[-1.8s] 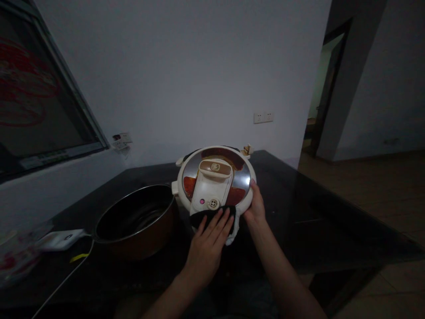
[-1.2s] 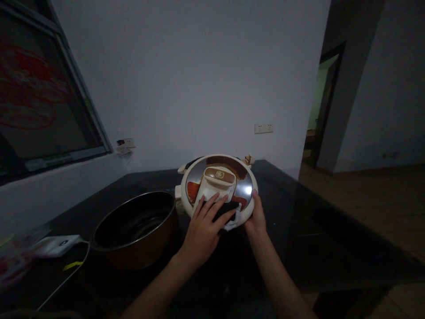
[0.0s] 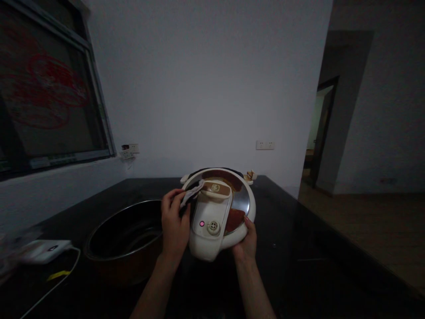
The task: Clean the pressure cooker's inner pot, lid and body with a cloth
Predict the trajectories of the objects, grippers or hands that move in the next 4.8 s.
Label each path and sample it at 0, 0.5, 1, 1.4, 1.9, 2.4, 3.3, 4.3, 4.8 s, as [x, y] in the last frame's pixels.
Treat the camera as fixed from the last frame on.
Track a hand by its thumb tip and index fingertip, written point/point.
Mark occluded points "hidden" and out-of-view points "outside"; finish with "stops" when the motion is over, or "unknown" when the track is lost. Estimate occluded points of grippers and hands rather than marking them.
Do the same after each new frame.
cream and steel pressure cooker lid: [216, 209] [218, 210] [218, 210] [218, 205] [218, 201] [218, 209] [218, 211] [219, 216] [217, 208]
black and grey cloth: [191, 194] [196, 202] [197, 193] [220, 208] [226, 207] [194, 169] [239, 192] [252, 166] [234, 209]
left hand: [188, 203]/[189, 195] [201, 217]/[207, 198] [200, 208]/[209, 192] [220, 231]/[231, 209] [228, 220]/[239, 207] [193, 173]/[195, 169] [240, 190]/[241, 191] [243, 168]/[249, 160] [241, 222]/[249, 203]
right hand: [242, 216]/[240, 213] [243, 217]/[240, 213] [244, 216]/[241, 213] [244, 216]/[243, 212] [244, 216]/[243, 211] [245, 216]/[241, 213] [245, 215]/[240, 212] [245, 215]/[240, 211] [249, 218]/[245, 205]

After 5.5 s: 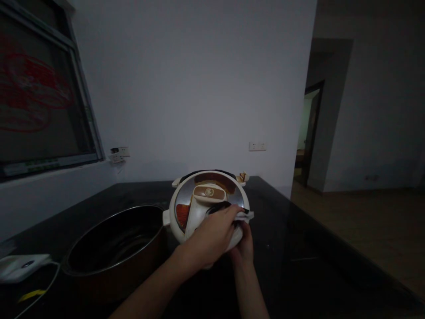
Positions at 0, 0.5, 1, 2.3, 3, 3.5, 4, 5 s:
cream and steel pressure cooker lid: [209, 206] [210, 213] [211, 214] stops
black and grey cloth: [232, 212] [194, 180] [206, 188] [209, 187] [224, 199] [207, 189] [204, 195] [211, 194]
left hand: [231, 223]/[245, 213] [192, 189]/[193, 169] [205, 190]/[208, 181] [215, 186]/[213, 185] [240, 212]/[231, 207] [205, 171]/[206, 190] [221, 207]/[220, 187] [207, 197]/[212, 186]

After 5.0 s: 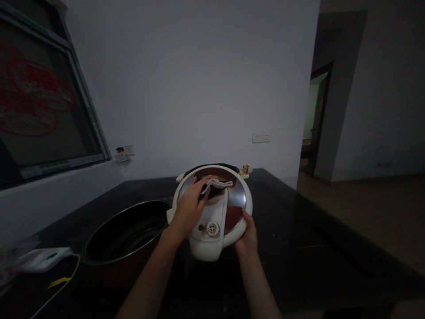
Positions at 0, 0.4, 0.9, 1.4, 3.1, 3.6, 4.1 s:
cream and steel pressure cooker lid: [213, 208] [213, 207] [213, 207] [212, 204] [239, 197] [254, 236] [280, 309]
black and grey cloth: [214, 187] [211, 184] [207, 180] [199, 216] [183, 275] stops
left hand: [210, 190]/[214, 179] [208, 187]/[211, 177] [204, 181]/[207, 176] [196, 217]/[205, 208] [180, 250]/[181, 228] unknown
right hand: [240, 211]/[237, 207] [240, 210]/[237, 208] [241, 210]/[238, 208] [241, 211]/[237, 208] [289, 222]/[286, 214] unknown

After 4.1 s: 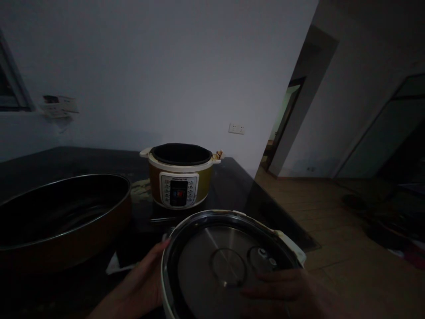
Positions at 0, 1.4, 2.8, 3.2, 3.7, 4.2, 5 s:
cream and steel pressure cooker lid: [231, 270] [248, 209] [253, 203] stops
black and grey cloth: [131, 253] [131, 253] [131, 253] [131, 253] [131, 253] [143, 251] [174, 225]
left hand: [174, 240]/[191, 247] [235, 207]/[232, 204] [239, 212]/[239, 208] [239, 217]/[237, 208] [213, 224]/[218, 215] [131, 277]/[144, 257] [172, 223]/[175, 222]
right hand: outside [279, 216]/[268, 208] [272, 197]/[269, 190] [279, 191]/[275, 191] [289, 197]/[286, 193] [225, 216]/[219, 215] [176, 234]/[177, 219]

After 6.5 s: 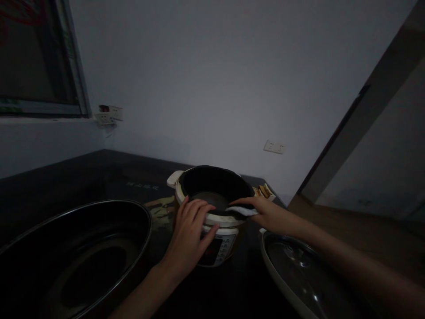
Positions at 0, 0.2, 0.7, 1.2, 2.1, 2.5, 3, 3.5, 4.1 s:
black and grey cloth: [239, 213] [239, 215] [235, 217] [216, 218] [232, 218] [223, 220] [226, 219] [208, 213] [192, 205]
left hand: [214, 223]/[216, 210] [214, 225]/[215, 211] [198, 246]/[214, 224] [225, 315]/[241, 297] [212, 296]/[226, 294] [212, 295]/[225, 305] [215, 296]/[226, 301] [214, 297]/[226, 290] [215, 293]/[226, 287]
right hand: [250, 217]/[226, 208] [245, 218]/[224, 211] [242, 220]/[221, 218] [182, 194]/[181, 225] [216, 222]/[222, 238] [197, 218]/[196, 235] [197, 221]/[199, 239] [201, 220]/[211, 234] [184, 202]/[188, 221]

